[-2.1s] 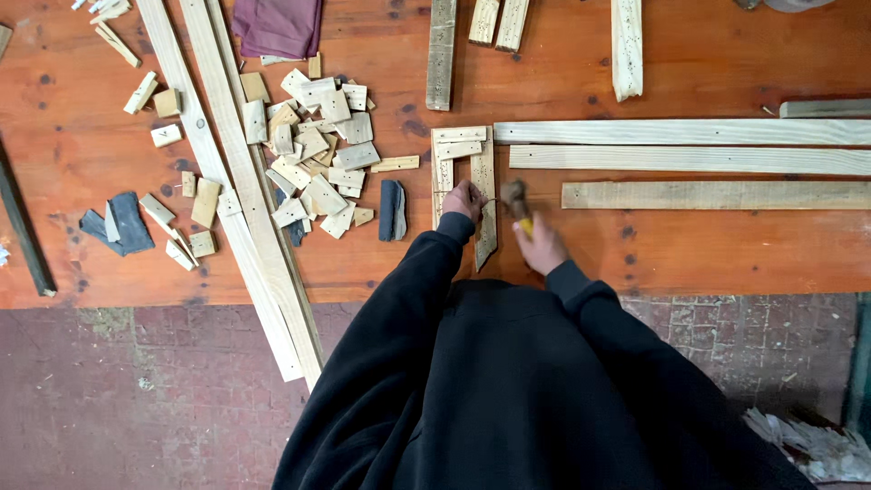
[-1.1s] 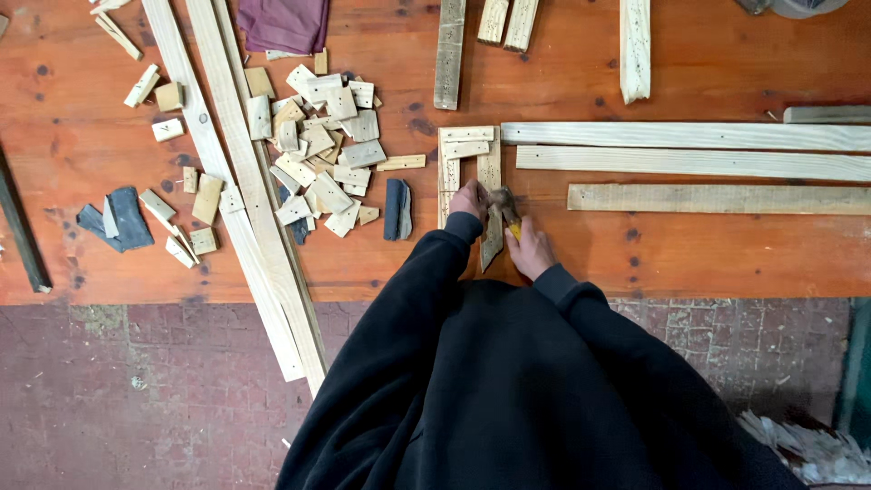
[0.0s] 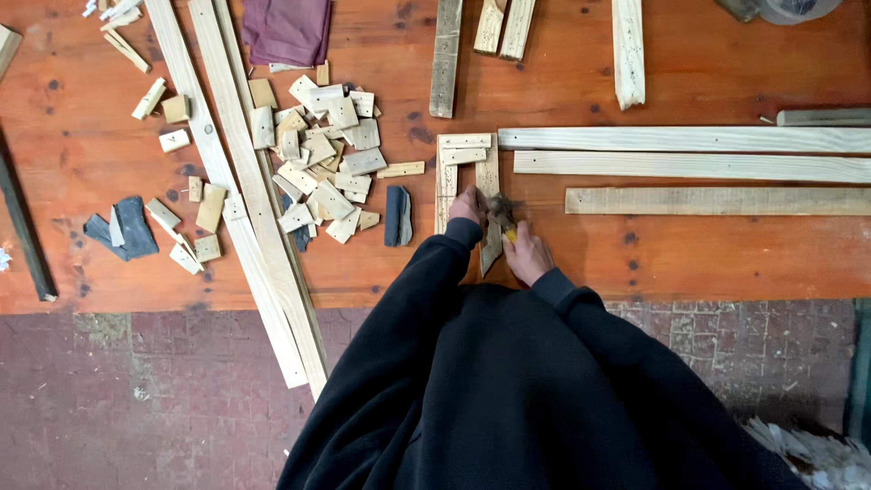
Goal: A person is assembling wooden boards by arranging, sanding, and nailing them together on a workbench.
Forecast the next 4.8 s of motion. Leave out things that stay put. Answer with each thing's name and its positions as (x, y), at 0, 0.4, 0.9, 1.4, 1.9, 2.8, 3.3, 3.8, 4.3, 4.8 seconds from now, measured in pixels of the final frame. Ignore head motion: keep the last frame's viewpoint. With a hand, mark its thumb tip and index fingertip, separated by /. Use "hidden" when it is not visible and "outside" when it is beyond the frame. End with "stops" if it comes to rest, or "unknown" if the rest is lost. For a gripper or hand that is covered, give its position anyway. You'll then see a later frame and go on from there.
yellow-handled hammer: (505, 222) (531, 217) (535, 216) (531, 213) (521, 193) (517, 185) (507, 163) (513, 176) (511, 174) (497, 167)
left hand: (483, 203)/(480, 206) (489, 205)/(482, 205) (490, 203)/(488, 204) (488, 210)/(487, 202) (440, 184)/(444, 180) (464, 162)/(469, 159) (445, 152)/(446, 149) (454, 159)/(454, 157) (470, 154)/(470, 151) (472, 155)/(471, 155)
right hand: (505, 243)/(518, 225) (519, 232)/(533, 230) (523, 229)/(537, 234) (519, 225)/(532, 228) (510, 205)/(524, 213) (506, 197)/(520, 203) (497, 178)/(510, 181) (505, 188)/(518, 194) (501, 187)/(514, 193) (490, 181)/(503, 184)

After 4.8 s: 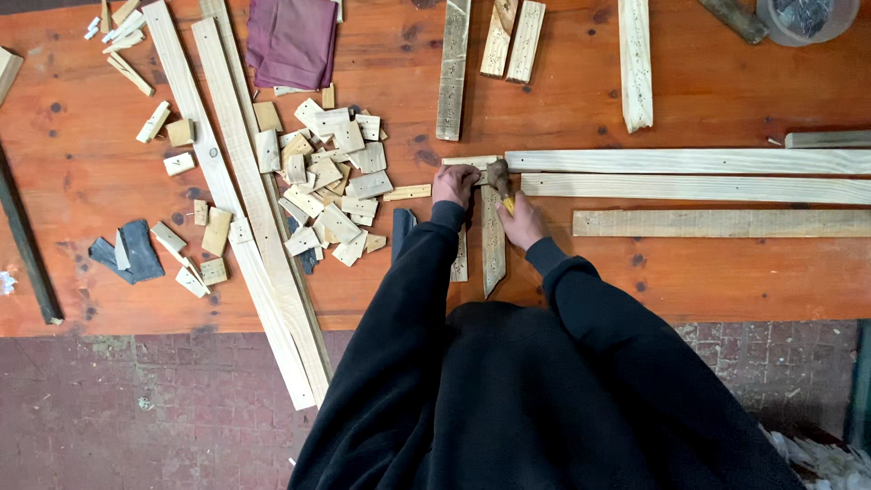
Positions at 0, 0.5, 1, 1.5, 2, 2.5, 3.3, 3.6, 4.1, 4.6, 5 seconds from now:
left hand: (477, 175)/(476, 175) (483, 176)/(484, 174) (482, 177)/(482, 176) (484, 179)/(484, 176) (482, 179)/(480, 176) (482, 179)/(480, 173) (473, 182)/(473, 179) (470, 183)/(472, 180) (470, 181)/(472, 180) (464, 189)/(474, 178) (461, 196)/(472, 184)

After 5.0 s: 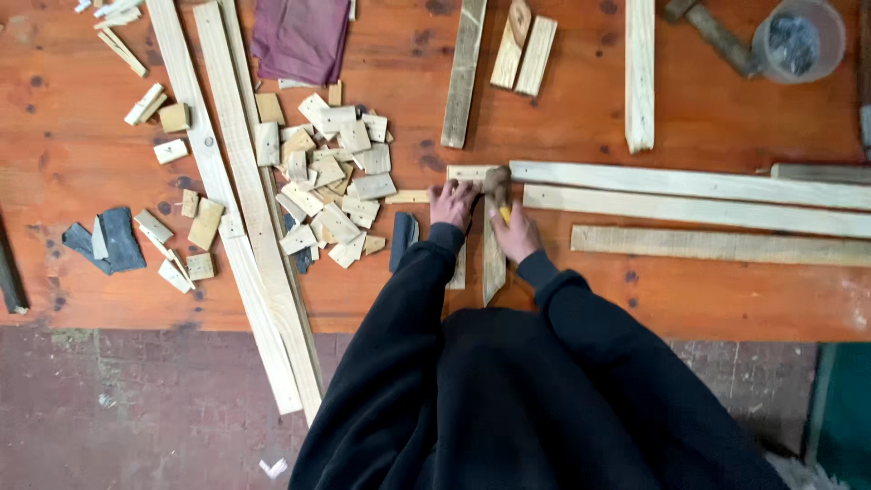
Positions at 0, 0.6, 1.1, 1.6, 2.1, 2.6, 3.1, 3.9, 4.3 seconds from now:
yellow-handled hammer: (501, 199) (498, 196) (544, 205) (547, 230) (532, 198) (499, 191) (568, 200) (565, 206) (563, 209)
left hand: (465, 200)/(477, 190) (470, 197)/(480, 184) (471, 197)/(482, 182) (467, 218)/(456, 199) (480, 213)/(474, 184) (471, 215)/(471, 186) (483, 207)/(476, 179) (495, 220)/(490, 187) (496, 230)/(486, 199)
right hand: (492, 212)/(508, 208) (496, 207)/(504, 201) (530, 220)/(547, 215) (539, 242)/(551, 242) (529, 209)/(533, 214) (500, 203)/(510, 199) (563, 217)/(578, 211) (556, 226)/(574, 216) (556, 233)/(573, 218)

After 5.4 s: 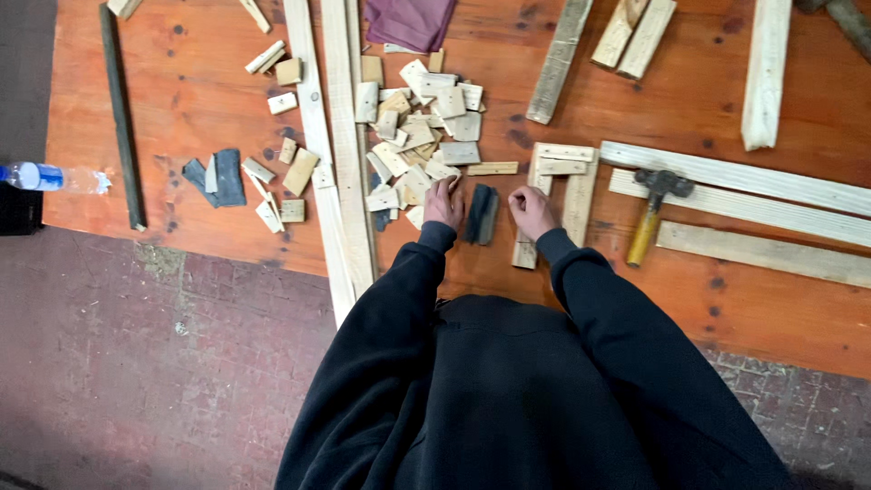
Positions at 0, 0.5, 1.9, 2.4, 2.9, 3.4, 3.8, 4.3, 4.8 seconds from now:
short narrow wooden slat: (493, 169) (479, 168) (544, 206) (567, 183) (569, 181) (570, 178) (575, 176) (586, 182) (610, 192)
left hand: (461, 195)/(455, 178) (413, 184)/(406, 162) (529, 218)/(533, 200) (533, 193)/(531, 174) (535, 193)/(531, 176) (533, 190)/(529, 176) (534, 190)/(528, 176) (540, 195)/(531, 180) (581, 228)/(575, 227)
right hand: (509, 203)/(511, 201) (477, 177)/(484, 157) (557, 218)/(560, 202) (581, 196)/(589, 180) (579, 194)/(589, 178) (577, 192)/(586, 175) (579, 192)/(588, 175) (585, 205)/(598, 186) (602, 235)/(613, 219)

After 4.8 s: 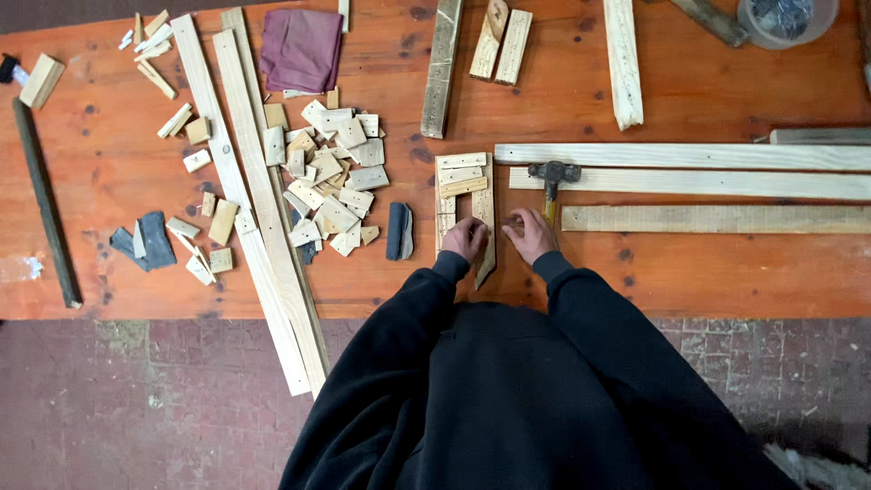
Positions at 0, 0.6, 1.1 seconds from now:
yellow-handled hammer: (551, 193) (552, 196) (519, 187)
left hand: (485, 225)/(481, 225) (508, 214)/(504, 216) (560, 181)/(553, 188)
right hand: (505, 227)/(512, 210) (531, 225)/(540, 211) (600, 190)/(611, 176)

